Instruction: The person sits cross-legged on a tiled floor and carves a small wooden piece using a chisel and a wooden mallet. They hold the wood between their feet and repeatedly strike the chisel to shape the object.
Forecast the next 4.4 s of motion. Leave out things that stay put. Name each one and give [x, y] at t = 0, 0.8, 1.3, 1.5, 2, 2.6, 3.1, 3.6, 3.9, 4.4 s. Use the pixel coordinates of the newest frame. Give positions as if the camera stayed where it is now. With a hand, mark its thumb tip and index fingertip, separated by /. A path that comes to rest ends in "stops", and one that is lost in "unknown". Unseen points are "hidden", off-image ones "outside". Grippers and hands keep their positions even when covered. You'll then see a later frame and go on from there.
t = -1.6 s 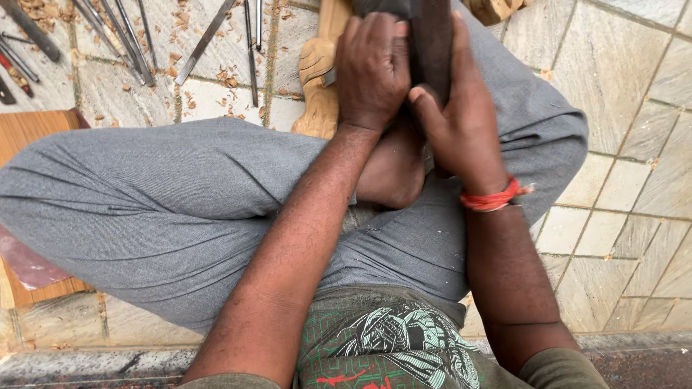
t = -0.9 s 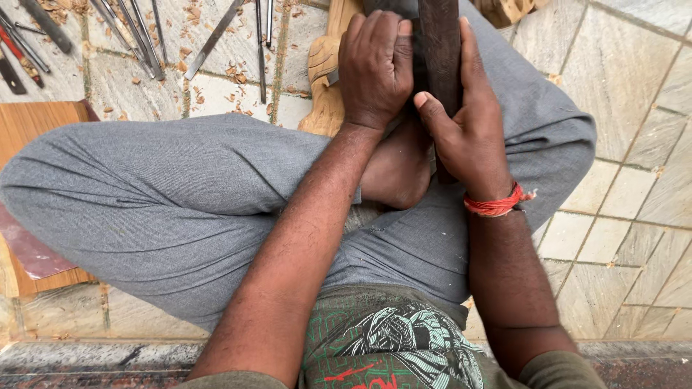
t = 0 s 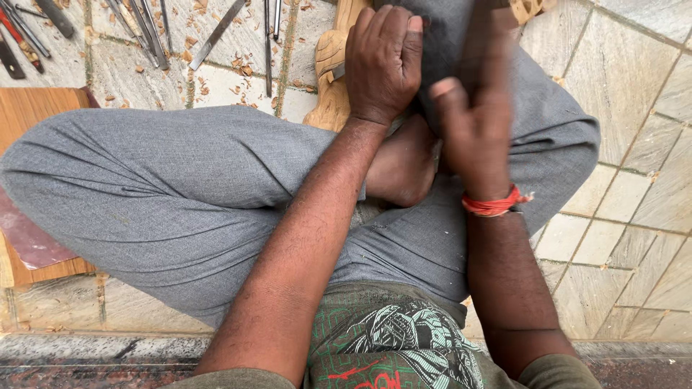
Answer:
dark wooden mallet: [479, 54] [478, 47] [492, 61] [495, 60] [499, 59] [492, 59] [497, 8] [478, 6] [469, 4] [473, 10]
flat dark metal chisel: [339, 71] [329, 71] [308, 39] [298, 23] [344, 41] [353, 25] stops
left hand: [415, 17]/[407, 26] [404, 11]/[399, 13] [332, 4]/outside outside [354, 34]/[351, 14] [358, 28]/[350, 6] [362, 34]/[348, 10] [359, 31]/[345, 11] [359, 37]/[346, 3] [361, 32]/[347, 9]
right hand: [443, 78]/[522, 11] [440, 86]/[502, 10] [470, 84]/[520, 19] [473, 85]/[521, 19] [472, 84]/[526, 16] [460, 87]/[515, 17] [457, 23]/[485, 7] [461, 23]/[479, 7] [463, 26]/[479, 5] [459, 29]/[479, 17]

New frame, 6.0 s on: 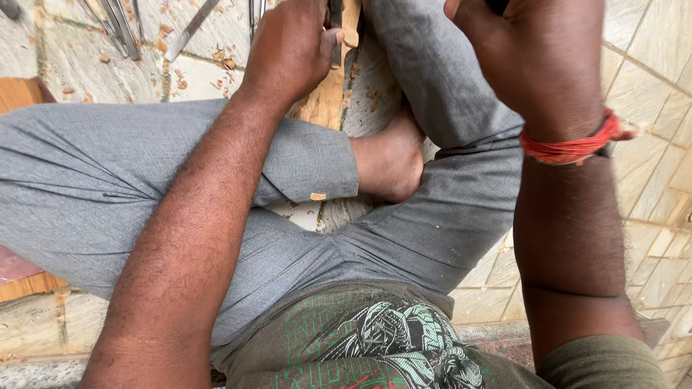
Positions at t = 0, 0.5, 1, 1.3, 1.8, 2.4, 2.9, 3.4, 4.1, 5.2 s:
dark wooden mallet: [495, 5] [442, 9] [474, 14] [467, 19] [484, 29] [463, 31] [440, 24] [460, 28] [443, 31] outside
flat dark metal chisel: [336, 24] [336, 24] [336, 25] [337, 27] [334, 27] [339, 30] [342, 28] [344, 34] [337, 24] [331, 9]
left hand: [341, 34]/[323, 12] [341, 40]/outside [342, 41]/outside [345, 45]/outside [337, 32]/[325, 10] [344, 41]/[329, 16] [344, 45]/[330, 1] [350, 47]/[334, 6] [341, 48]/[326, 21] [334, 29]/outside
right hand: [450, 9]/[466, 4] [440, 29]/[463, 7] [454, 36]/[454, 10] [447, 44]/[452, 9] [461, 52]/[466, 17] [450, 49]/[456, 21] [451, 58]/[463, 23] [446, 59]/[455, 14] [447, 84]/[472, 2] [432, 25]/outside

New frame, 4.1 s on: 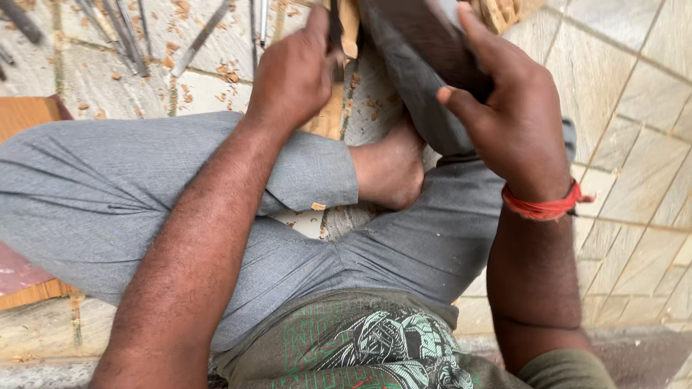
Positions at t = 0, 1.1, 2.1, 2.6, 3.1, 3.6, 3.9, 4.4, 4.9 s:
dark wooden mallet: [438, 43] [414, 5] [403, 11] [420, 17] [411, 23] [417, 31] [424, 31] [440, 32] [449, 13]
flat dark metal chisel: [335, 35] [329, 20] [330, 27] [333, 28] [330, 29] [330, 33] [320, 27] [325, 33] [326, 34]
left hand: [340, 57]/[325, 32] [332, 40]/outside [333, 45]/[315, 2] [336, 52]/[317, 4] [334, 48]/[316, 3] [333, 53]/[316, 3] [323, 45]/[311, 5] [329, 42]/[315, 29] [330, 44]/[320, 21]
right hand: [443, 94]/[465, 15] [426, 37]/outside [419, 42]/outside [420, 57]/outside [416, 64]/outside [412, 74]/outside [414, 77]/outside [409, 62]/outside [415, 50]/[432, 5]

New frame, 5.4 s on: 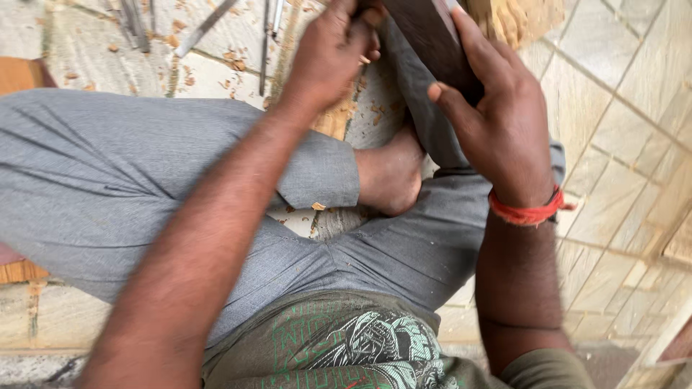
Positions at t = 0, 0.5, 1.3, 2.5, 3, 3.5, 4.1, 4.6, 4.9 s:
dark wooden mallet: [435, 43] [513, 63] [486, 63] [491, 64] [505, 61] [507, 59] [471, 57] [458, 59] [477, 63]
flat dark metal chisel: [365, 15] [401, 44] [396, 51] [393, 56] [388, 56] [385, 55] [381, 53] [377, 52] [380, 59]
left hand: [377, 21]/[375, 2] [438, 22]/[430, 20] [431, 27]/[420, 44] [429, 35]/[417, 52] [424, 34]/[413, 48] [418, 31]/[409, 45] [413, 28]/[404, 41] [407, 24]/[398, 34] [419, 32]/[412, 41]
right hand: [434, 91]/[463, 14] [500, 100]/[502, 77] [453, 103]/[506, 52] [454, 100]/[513, 53] [457, 95]/[521, 56] [459, 94]/[521, 48] [447, 96]/[503, 51] [443, 98]/[494, 47] [453, 97]/[497, 48]

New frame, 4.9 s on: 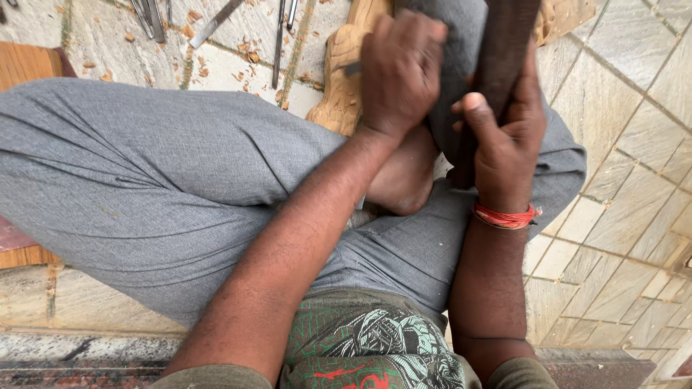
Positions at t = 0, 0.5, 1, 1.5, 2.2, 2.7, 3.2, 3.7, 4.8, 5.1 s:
dark wooden mallet: [501, 59] [521, 63] [482, 64] [498, 78] [506, 95] [501, 96] [509, 100] [515, 100] [479, 88] [505, 93]
flat dark metal chisel: [395, 52] [414, 56] [364, 71] [379, 42] [412, 57] [401, 54] [415, 54] stops
left hand: [438, 25]/[430, 33] [454, 37]/[440, 49] [443, 48]/[442, 44] [400, 39]/[403, 25] [425, 44]/[440, 32] [385, 64]/[392, 50] [388, 67]/[397, 50] [389, 60]/[397, 47] [384, 62]/[398, 50] [382, 60]/[393, 52]
right hand: [471, 96]/[524, 43] [479, 94]/[553, 56] [465, 93]/[521, 51] [477, 106]/[528, 61] [481, 109]/[532, 62] [476, 106]/[533, 65] [476, 108]/[545, 67] [470, 107]/[554, 75] [449, 113]/[525, 69] [459, 106]/[537, 61]

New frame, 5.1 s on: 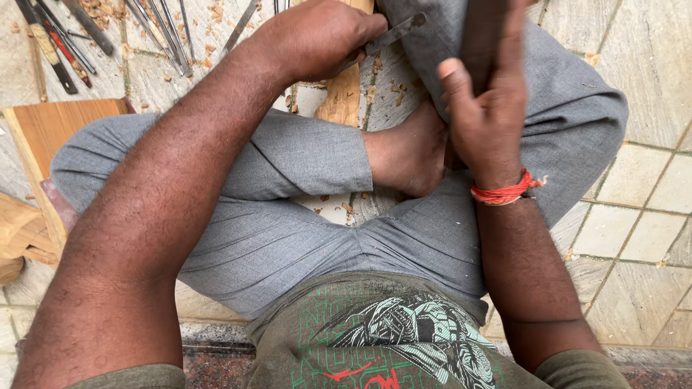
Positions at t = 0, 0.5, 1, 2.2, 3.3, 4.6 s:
dark wooden mallet: [482, 45] [433, 49] [451, 47] [474, 48] [465, 45] [432, 19]
flat dark metal chisel: [389, 36] [383, 42] [381, 27] [352, 32] [356, 28] [358, 33]
left hand: [363, 50]/[372, 39] [360, 53]/[364, 48] [362, 46]/[363, 30] [351, 44]/[350, 28] [359, 42]/[346, 14] [352, 50]/[343, 33]
right hand: [438, 73]/outside [425, 77]/outside [427, 74]/outside [440, 70]/outside [443, 79]/[480, 13] [455, 76]/outside

